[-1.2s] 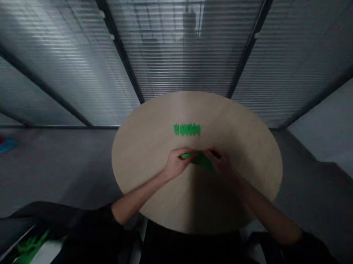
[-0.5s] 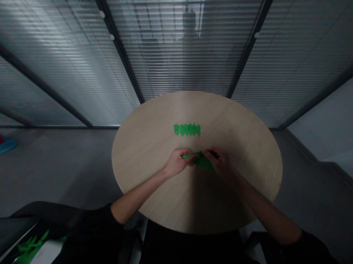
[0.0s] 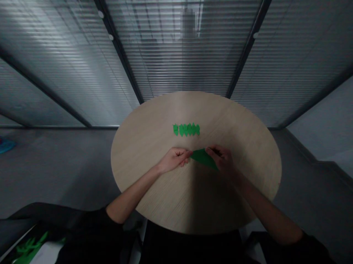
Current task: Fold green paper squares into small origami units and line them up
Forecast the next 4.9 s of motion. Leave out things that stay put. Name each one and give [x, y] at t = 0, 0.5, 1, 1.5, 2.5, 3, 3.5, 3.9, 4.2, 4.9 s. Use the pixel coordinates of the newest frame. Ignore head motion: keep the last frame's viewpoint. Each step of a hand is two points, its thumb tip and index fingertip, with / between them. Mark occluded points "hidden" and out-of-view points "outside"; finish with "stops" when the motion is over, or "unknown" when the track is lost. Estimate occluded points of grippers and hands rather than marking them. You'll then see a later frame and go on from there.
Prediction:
green origami paper: [204, 157] [202, 160] [201, 162] [199, 165] [201, 161] [200, 161] [200, 161] [201, 159] [199, 154] [198, 151]
left hand: [194, 152]/[186, 164] [199, 161]/[198, 156] [198, 161]/[188, 170] [197, 157]/[194, 162] [197, 157]/[198, 157] [197, 157]/[199, 152] [196, 157]/[200, 152] [196, 155]/[199, 150] [193, 154]/[196, 155] [190, 149]/[192, 146]
right hand: [206, 149]/[206, 154] [201, 152]/[201, 157] [200, 152]/[200, 157] [197, 156]/[197, 161] [201, 152]/[200, 156] [200, 153]/[200, 156] [199, 153]/[200, 156] [200, 153]/[201, 154] [201, 155]/[201, 156] [199, 160]/[197, 160]

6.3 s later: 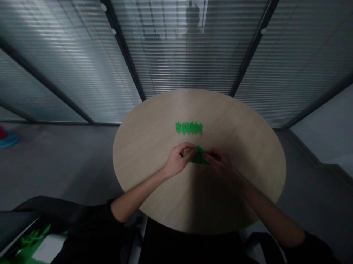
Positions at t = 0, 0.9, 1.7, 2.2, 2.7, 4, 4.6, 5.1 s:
green origami paper: [199, 155] [199, 151] [200, 155] [199, 158] [199, 154] [203, 159] [204, 159] [208, 155]
left hand: [200, 151]/[197, 153] [199, 149]/[198, 156] [200, 153]/[192, 158] [201, 152]/[194, 159] [200, 151]/[197, 155] [199, 154]/[203, 152] [201, 156]/[199, 154] [196, 150]/[190, 157]
right hand: [201, 155]/[202, 157] [203, 160]/[202, 160] [199, 156]/[200, 160] [201, 155]/[201, 156] [202, 153]/[202, 155] [203, 153]/[205, 155] [207, 150]/[208, 153] [212, 147]/[212, 151]

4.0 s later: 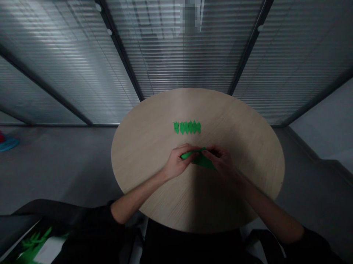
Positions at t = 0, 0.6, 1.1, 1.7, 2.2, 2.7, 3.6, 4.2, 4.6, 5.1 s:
left hand: [197, 154]/[202, 151] [199, 155]/[198, 153] [195, 149]/[189, 157] [195, 149]/[188, 156] [196, 152]/[190, 158] [198, 157]/[192, 161] [198, 154]/[196, 156] [198, 155]/[200, 150] [198, 155]/[201, 150] [198, 156]/[203, 150]
right hand: [202, 152]/[204, 154] [205, 149]/[207, 152] [210, 146]/[211, 149] [210, 146]/[210, 149] [210, 145]/[210, 150] [207, 148]/[207, 153] [202, 152]/[203, 155] stops

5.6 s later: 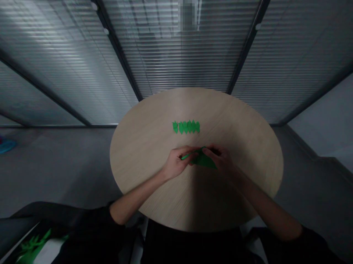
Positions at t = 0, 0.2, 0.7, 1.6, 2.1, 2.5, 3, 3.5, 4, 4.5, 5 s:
green origami paper: [202, 158] [202, 158] [200, 153] [194, 149] [199, 153] [198, 153] [198, 154] [198, 154] [198, 153] [206, 149] [199, 154]
left hand: [197, 154]/[202, 150] [197, 154]/[201, 150] [195, 151]/[198, 149] [189, 144]/[190, 141] [195, 151]/[195, 145] [200, 159]/[196, 156] [197, 160]/[193, 161] [197, 158]/[193, 159] [200, 162]/[198, 156] [193, 157]/[192, 151] [197, 155]/[193, 159]
right hand: [202, 150]/[203, 154] [202, 149]/[202, 153] [196, 161]/[199, 164] [213, 150]/[211, 155] [195, 161]/[199, 165] [195, 162]/[198, 166] [203, 163]/[207, 166] [210, 154]/[209, 155] [198, 162]/[202, 166] [207, 157]/[211, 160] [200, 163]/[204, 166]

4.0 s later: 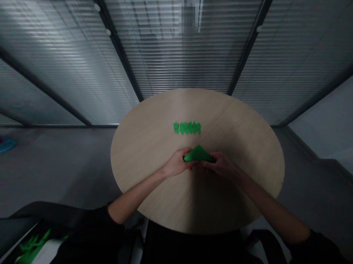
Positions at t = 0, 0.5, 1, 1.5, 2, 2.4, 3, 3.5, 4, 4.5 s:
green origami paper: [199, 154] [206, 150] [200, 155] [195, 150] [198, 156] [196, 155] [197, 155] [198, 157] [198, 154] [199, 153]
left hand: [201, 164]/[198, 158] [194, 159]/[193, 152] [198, 157]/[194, 160] [194, 151]/[188, 155] [196, 156]/[195, 154] [195, 153]/[194, 151] stops
right hand: [199, 163]/[203, 168] [208, 158]/[212, 162] [200, 164]/[205, 168] [212, 153]/[215, 156] [199, 159]/[200, 163] [198, 154]/[199, 158] stops

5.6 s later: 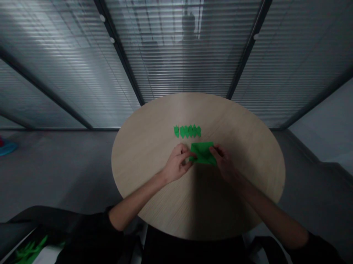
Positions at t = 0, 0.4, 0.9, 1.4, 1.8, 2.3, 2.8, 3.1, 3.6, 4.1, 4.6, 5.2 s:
green origami paper: [202, 153] [202, 154] [199, 155] [202, 155] [199, 152] [196, 150] [196, 152] [196, 156] [199, 160] stops
left hand: [193, 160]/[196, 158] [193, 159]/[198, 154] [193, 161]/[193, 157] [189, 159]/[192, 159] [193, 157]/[193, 157] [193, 156]/[186, 157] [195, 156]/[188, 148] [196, 155]/[193, 156] [200, 156]/[192, 162] [200, 158]/[197, 156] [198, 158]/[200, 154] [199, 159]/[201, 154]
right hand: [209, 146]/[209, 151] [209, 148]/[212, 150] [210, 160]/[200, 153] [210, 163]/[201, 155] [205, 159]/[200, 154] [205, 157]/[207, 157] [201, 158]/[202, 156] [199, 160]/[202, 164] [200, 157]/[201, 161] stops

